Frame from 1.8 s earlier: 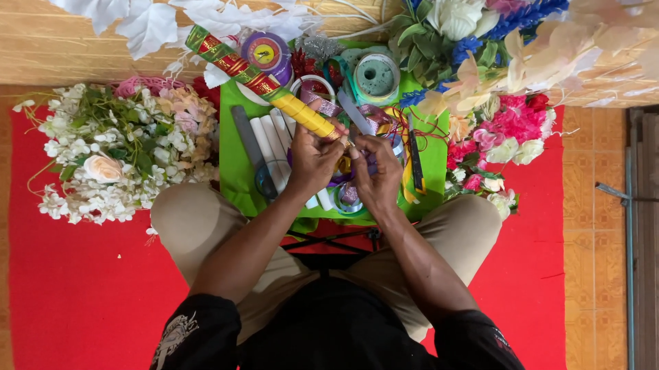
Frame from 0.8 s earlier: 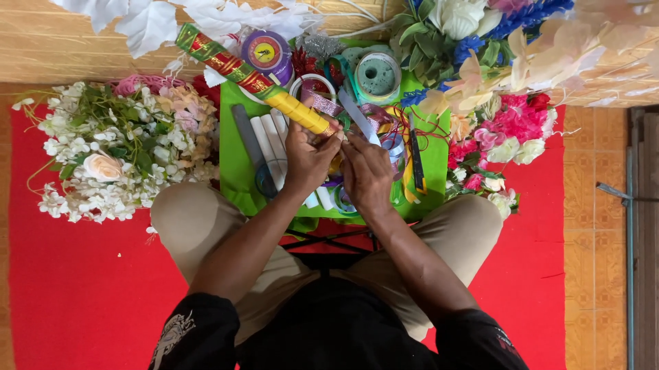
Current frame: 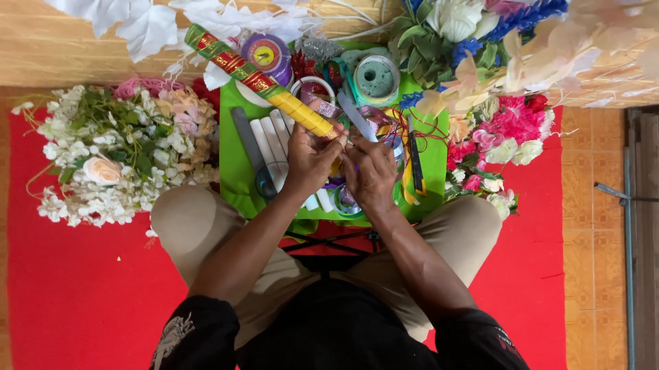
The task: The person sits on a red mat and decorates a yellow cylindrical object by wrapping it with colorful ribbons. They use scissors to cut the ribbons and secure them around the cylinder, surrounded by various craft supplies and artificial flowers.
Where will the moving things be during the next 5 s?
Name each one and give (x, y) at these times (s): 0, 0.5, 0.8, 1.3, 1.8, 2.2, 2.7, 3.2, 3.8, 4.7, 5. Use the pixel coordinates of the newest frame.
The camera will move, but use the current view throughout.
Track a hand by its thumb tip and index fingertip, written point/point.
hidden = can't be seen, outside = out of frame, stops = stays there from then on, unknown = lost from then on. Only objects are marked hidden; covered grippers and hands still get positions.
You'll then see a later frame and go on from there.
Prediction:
ribbon-wrapped yellow cylinder: (268, 87) (273, 83) (280, 86) (337, 96) (345, 100) (332, 121) (328, 128) (326, 125) (332, 118) (320, 126) (323, 121)
left hand: (346, 142)/(321, 105) (344, 141)/(327, 106) (336, 129)/(333, 109) (362, 152)/(357, 143) (357, 159)/(351, 151) (328, 125)/(329, 107) (330, 129)/(331, 109) (329, 128)/(326, 109) (332, 137)/(330, 126) (324, 133)/(335, 132) (321, 128)/(332, 129)
right hand: (340, 152)/(345, 148) (343, 152)/(356, 139) (341, 155)/(359, 135) (350, 139)/(355, 124) (348, 138)/(347, 137) (337, 156)/(336, 151) (334, 160)/(342, 151) (339, 157)/(352, 124) (349, 152)/(355, 123) (339, 158)/(340, 128) (343, 156)/(344, 125)

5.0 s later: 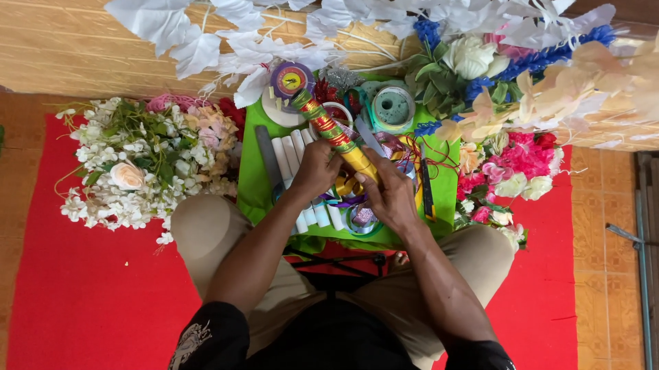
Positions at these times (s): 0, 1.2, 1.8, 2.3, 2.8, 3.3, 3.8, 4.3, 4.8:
ribbon-wrapped yellow cylinder: (343, 143) (352, 134) (351, 138) (348, 133) (353, 135) (362, 122) (356, 128) (353, 131) (349, 134)
green ribbon strip: hidden (335, 155) (338, 157) (332, 149) (331, 149) (351, 144) (342, 154) (341, 155) (345, 148)
left hand: (340, 150)/(350, 151) (350, 154)/(353, 149) (360, 159)/(355, 155) (356, 152)/(351, 149) (345, 145)/(349, 147) (346, 151)/(349, 147) (351, 159)/(354, 153) (352, 158)/(353, 151) (355, 154)/(347, 137)
right hand: (360, 176)/(363, 147) (365, 163)/(379, 146) (364, 169)/(377, 152) (367, 170)/(365, 147) (368, 171)/(367, 151) (373, 162)/(376, 144) (365, 163)/(376, 142) (362, 166)/(373, 145) (360, 167)/(371, 147)

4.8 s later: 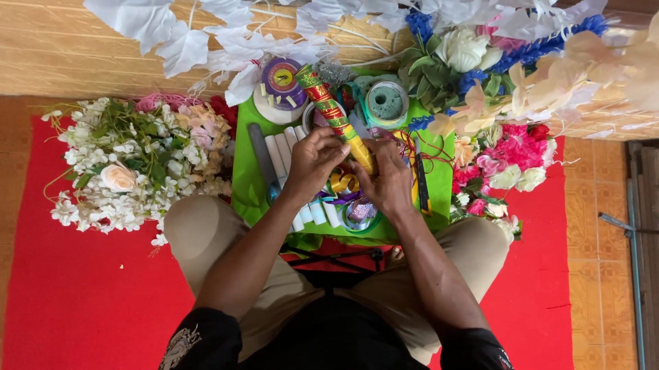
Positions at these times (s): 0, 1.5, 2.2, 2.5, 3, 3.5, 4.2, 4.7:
ribbon-wrapped yellow cylinder: (344, 129) (332, 133) (335, 130) (337, 128) (349, 121) (344, 124) (334, 129) (328, 137)
green ribbon strip: (340, 144) (334, 146) (337, 150) (339, 152) (350, 146) (347, 150) (346, 153) (344, 162)
left hand: (350, 150)/(342, 133) (343, 143)/(341, 141) (346, 149)/(346, 142) (344, 160)/(344, 154) (343, 156)/(349, 150) (346, 159)/(349, 152) (356, 157)/(353, 152) (350, 145)/(350, 159)
right hand: (356, 163)/(366, 143) (356, 165)/(360, 144) (361, 164)/(363, 145) (361, 163)/(365, 143) (366, 154)/(378, 138) (359, 159)/(368, 139) (360, 160)/(365, 143) (359, 160)/(363, 145)

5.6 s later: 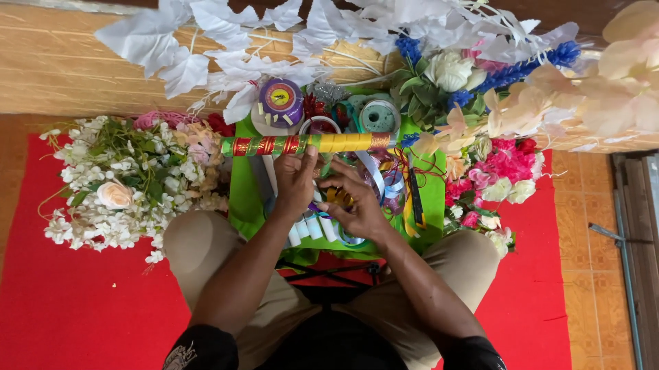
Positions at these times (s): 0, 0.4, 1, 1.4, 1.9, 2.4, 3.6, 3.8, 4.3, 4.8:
ribbon-wrapped yellow cylinder: (309, 144) (300, 141) (238, 119) (263, 125) (314, 147) (317, 148) (323, 151) (321, 153) (327, 162) (303, 140)
green ribbon strip: (326, 164) (317, 163) (330, 151) (320, 162) (341, 180) (335, 169) (348, 164) (350, 166) (344, 176) (329, 183)
left hand: (313, 146)/(327, 168) (300, 146)/(310, 168) (244, 122)/(266, 136) (278, 129)/(286, 154) (322, 154)/(318, 179) (321, 159)/(323, 161) (335, 159)/(326, 167) (328, 167)/(321, 175) (329, 165)/(338, 177) (296, 138)/(313, 148)
right hand: (319, 204)/(321, 185) (305, 199)/(310, 189) (393, 163)/(386, 159) (409, 158)/(414, 151) (330, 184)/(340, 173) (336, 181)/(341, 176) (354, 164)/(351, 166) (364, 158)/(363, 163) (352, 167)/(353, 180) (332, 197)/(332, 205)

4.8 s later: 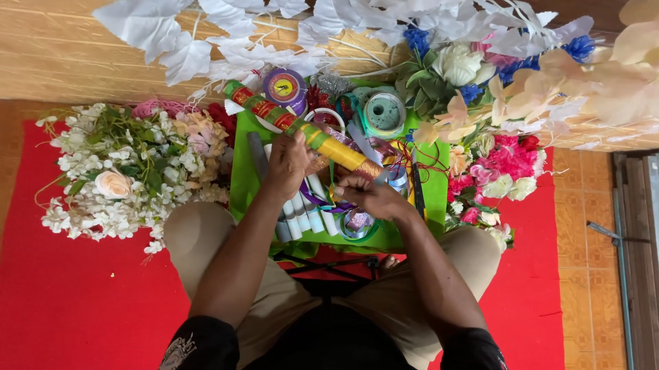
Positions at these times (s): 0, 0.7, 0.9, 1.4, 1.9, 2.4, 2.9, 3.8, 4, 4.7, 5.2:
ribbon-wrapped yellow cylinder: (306, 133) (307, 127) (315, 132) (309, 135) (301, 133) (326, 154) (324, 155) (311, 136) (306, 132) stops
green ribbon strip: (332, 177) (349, 168) (369, 162) (363, 149) (360, 138) (347, 172) (349, 187) (347, 182) (349, 174) (365, 159) (362, 162)
left hand: (300, 130)/(316, 141) (311, 136)/(317, 140) (324, 143)/(323, 150) (316, 144)/(319, 150) (301, 132)/(310, 141) (332, 163)/(339, 162) (328, 164)/(336, 161) (311, 137)/(321, 146) (311, 141)/(317, 151) (309, 148)/(309, 149) (300, 143)/(302, 163)
right hand: (335, 191)/(335, 199) (370, 185)/(346, 179) (379, 170)/(360, 162) (405, 145)/(396, 144) (386, 152)/(401, 134) (359, 177)/(345, 160) (358, 179)/(354, 188) (347, 184)/(343, 198) (351, 184)/(339, 193) (399, 158)/(385, 154) (389, 153)/(377, 154)

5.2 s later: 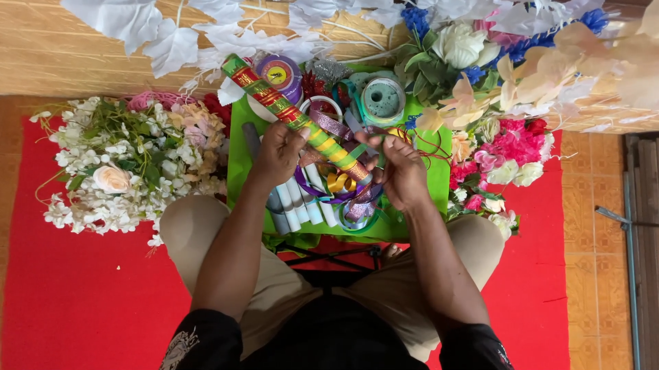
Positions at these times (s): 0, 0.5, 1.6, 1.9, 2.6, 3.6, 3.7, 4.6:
ribbon-wrapped yellow cylinder: (299, 121) (282, 113) (286, 115) (285, 114) (274, 112) (292, 113) (293, 112) (302, 86)
green ribbon strip: (359, 150) (361, 148) (368, 142) (364, 142) (363, 124) (352, 153) (352, 153) (339, 146)
left hand: (296, 131)/(298, 152) (281, 118)/(292, 119) (295, 130)/(302, 132) (289, 128)/(298, 129) (282, 124)/(292, 118) (304, 123)/(306, 134) (304, 124)/(307, 132) (327, 133)/(322, 118)
right hand: (387, 140)/(375, 142) (371, 149)/(351, 149) (395, 141)/(381, 127) (394, 142)/(381, 139) (360, 159)/(369, 132) (347, 164)/(352, 146) stops

